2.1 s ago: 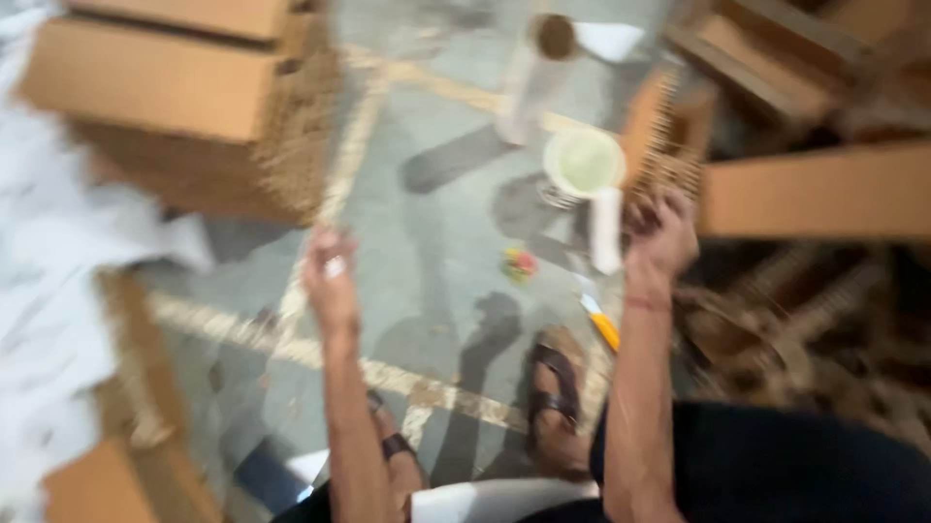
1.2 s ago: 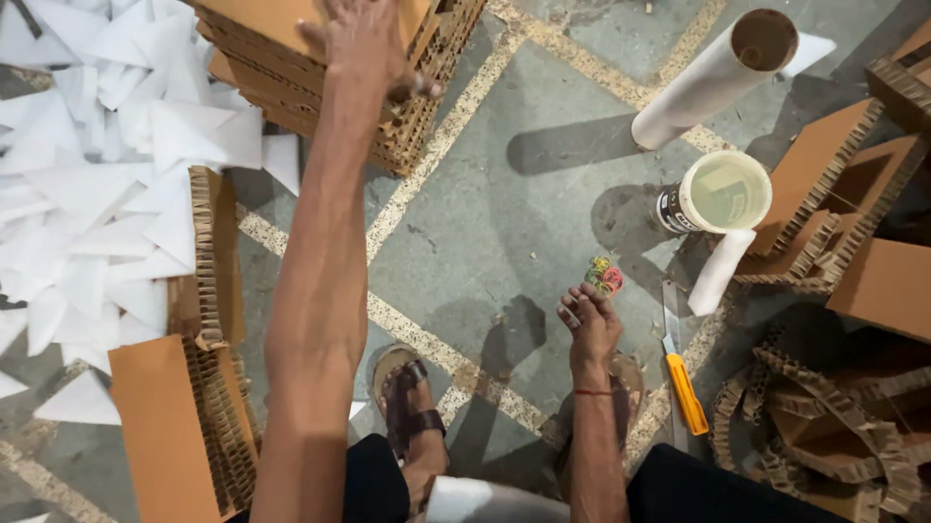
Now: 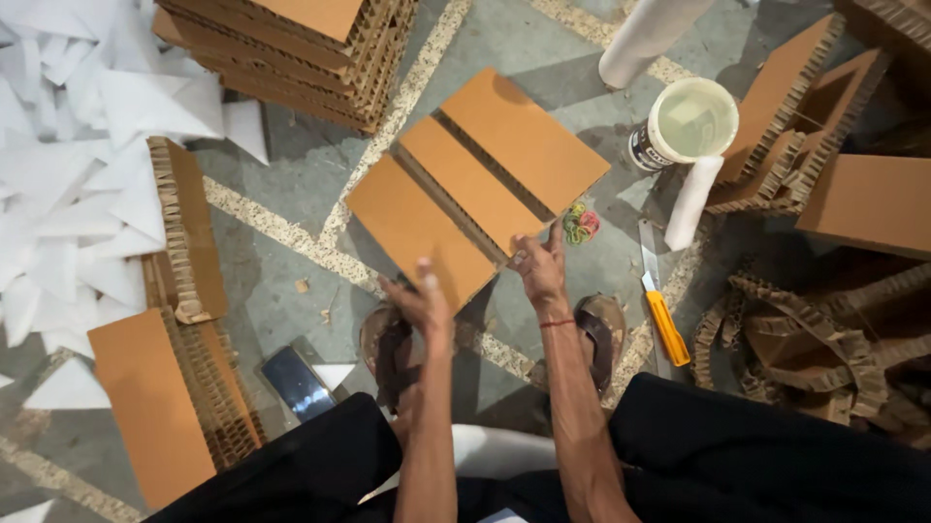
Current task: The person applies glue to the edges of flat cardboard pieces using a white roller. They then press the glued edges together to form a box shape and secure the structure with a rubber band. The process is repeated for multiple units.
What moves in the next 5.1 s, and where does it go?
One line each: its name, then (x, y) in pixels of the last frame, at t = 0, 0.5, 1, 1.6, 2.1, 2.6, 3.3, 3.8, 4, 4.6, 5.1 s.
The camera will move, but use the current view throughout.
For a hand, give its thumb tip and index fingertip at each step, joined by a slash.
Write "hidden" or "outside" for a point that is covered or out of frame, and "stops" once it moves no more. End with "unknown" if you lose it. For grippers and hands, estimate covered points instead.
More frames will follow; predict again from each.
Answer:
white foam glue applicator: (692, 202) (692, 202) (727, 219) (717, 116) (737, 115) (774, 138) (667, 194) (552, 224) (552, 225) (534, 206) (483, 137)
left hand: (429, 260)/(389, 264) (405, 250)/(405, 243) (412, 247)/(408, 243) (417, 248)/(405, 248) (409, 235)/(413, 244) (402, 227)/(410, 235) (418, 228)/(427, 236) (421, 226)/(432, 234) (421, 227)/(431, 236) (426, 227)/(437, 237) (434, 233)/(446, 244)
right hand: (522, 238)/(545, 205) (637, 233)/(622, 231) (734, 234)/(721, 226) (701, 132)/(712, 122) (724, 128)/(740, 122) (778, 136)/(770, 146) (682, 201)/(676, 212) (541, 254)/(553, 239) (540, 261)/(554, 246) (518, 230)/(523, 222) (479, 152)/(474, 149)

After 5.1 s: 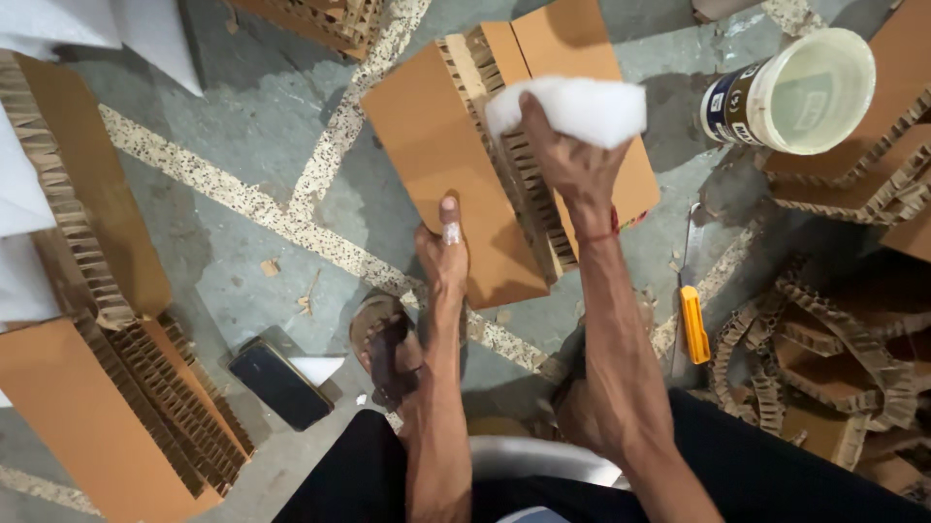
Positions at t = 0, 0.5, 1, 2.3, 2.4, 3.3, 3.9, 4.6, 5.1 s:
grooved three-panel honeycomb cardboard sheet: (516, 157) (521, 156) (518, 153) (539, 163) (539, 169) (535, 164) (527, 160) (527, 155) (525, 167)
white foam glue applicator: (567, 110) (538, 37) (589, 163) (616, 140) (624, 84) (668, 161) (596, 220) (635, 258) (591, 134)
left hand: (450, 199)/(459, 200) (455, 204)/(464, 204) (453, 205)/(461, 203) (468, 213)/(475, 211) (470, 213)/(474, 210) (459, 211)/(470, 213) (461, 209)/(478, 216) (448, 202)/(465, 214) (451, 201)/(469, 203)
right hand: (538, 103)/(532, 97) (498, 31)/(504, 32) (556, 190)/(569, 130) (581, 157)/(593, 125) (583, 97)/(590, 86) (603, 167)/(616, 151) (566, 234)/(578, 210) (604, 285)/(611, 214) (553, 141)/(560, 131)

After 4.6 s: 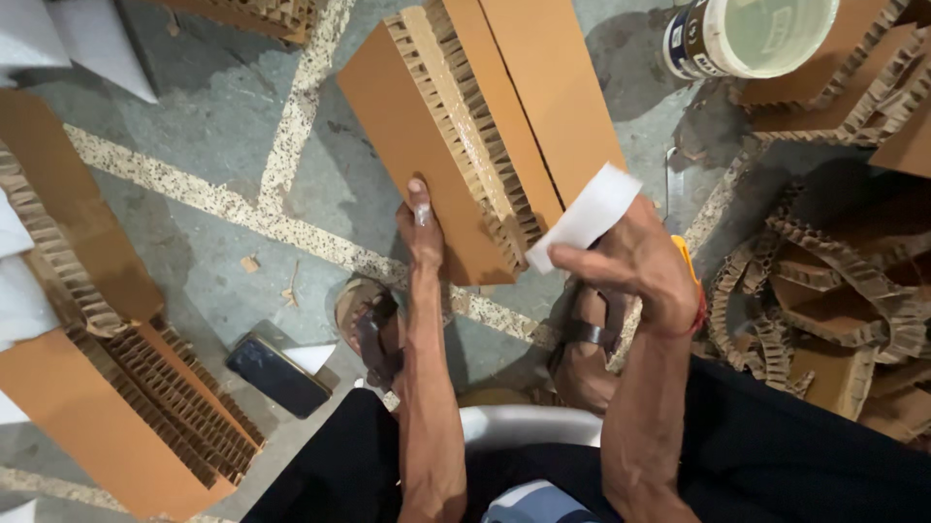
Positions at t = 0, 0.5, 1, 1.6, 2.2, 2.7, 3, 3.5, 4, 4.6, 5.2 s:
grooved three-panel honeycomb cardboard sheet: (492, 123) (490, 137) (492, 123) (482, 125) (482, 123) (483, 121) (482, 119) (484, 134) (485, 137) (458, 117) (452, 103)
white foam glue applicator: (585, 218) (535, 92) (581, 221) (583, 198) (585, 210) (585, 212) (595, 213) (539, 86) outside (633, 168) (764, 139)
left hand: (415, 185)/(439, 194) (416, 184)/(440, 182) (414, 183)/(441, 197) (406, 182)/(436, 183) (404, 182)/(432, 178) (404, 179)/(432, 177) (404, 180)/(432, 177) (411, 183)/(441, 184) (411, 187)/(434, 191) (383, 166)/(364, 183) (502, 172)/(460, 142)
right hand: (553, 251)/(559, 175) (494, 106)/(504, 94) (549, 252)/(561, 190) (557, 225)/(564, 187) (554, 242)/(564, 203) (548, 248)/(560, 199) (572, 243)/(570, 192) (495, 108)/(503, 95) outside (605, 159)/(606, 149) (727, 118)/(768, 111)

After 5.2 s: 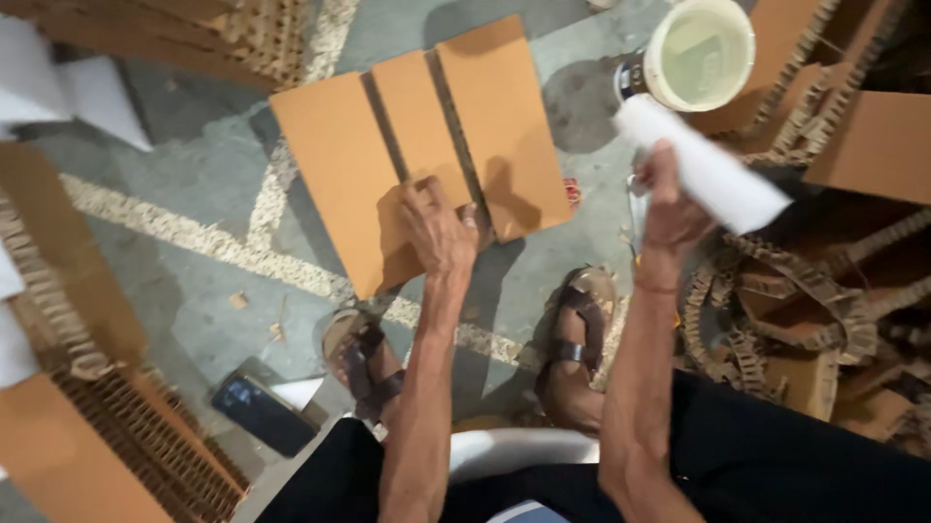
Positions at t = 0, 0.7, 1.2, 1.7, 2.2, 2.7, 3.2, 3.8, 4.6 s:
grooved three-panel honeycomb cardboard sheet: (425, 145) (426, 145) (436, 145) (426, 152) (412, 151) (406, 148) (412, 147) (423, 151) (427, 153)
white foam glue applicator: (701, 164) (714, 32) (847, 47) (729, 128) (555, 233) (531, 186) (467, 48) (518, 142) (539, 164)
left hand: (474, 205)/(433, 179) (476, 192)/(423, 180) (478, 197)/(426, 180) (470, 194)/(413, 186) (465, 190)/(408, 183) (466, 190)/(412, 180) (473, 195)/(419, 188) (480, 196)/(422, 187) (481, 200)/(429, 193)
right hand: (667, 147)/(702, 140) (685, 63)/(711, 36) (830, 46)/(818, 54) (725, 129)/(719, 137) (525, 240)/(539, 227) (495, 178)/(506, 174) (432, 49)/(444, 49) (487, 162)/(500, 141) (507, 184)/(514, 174)

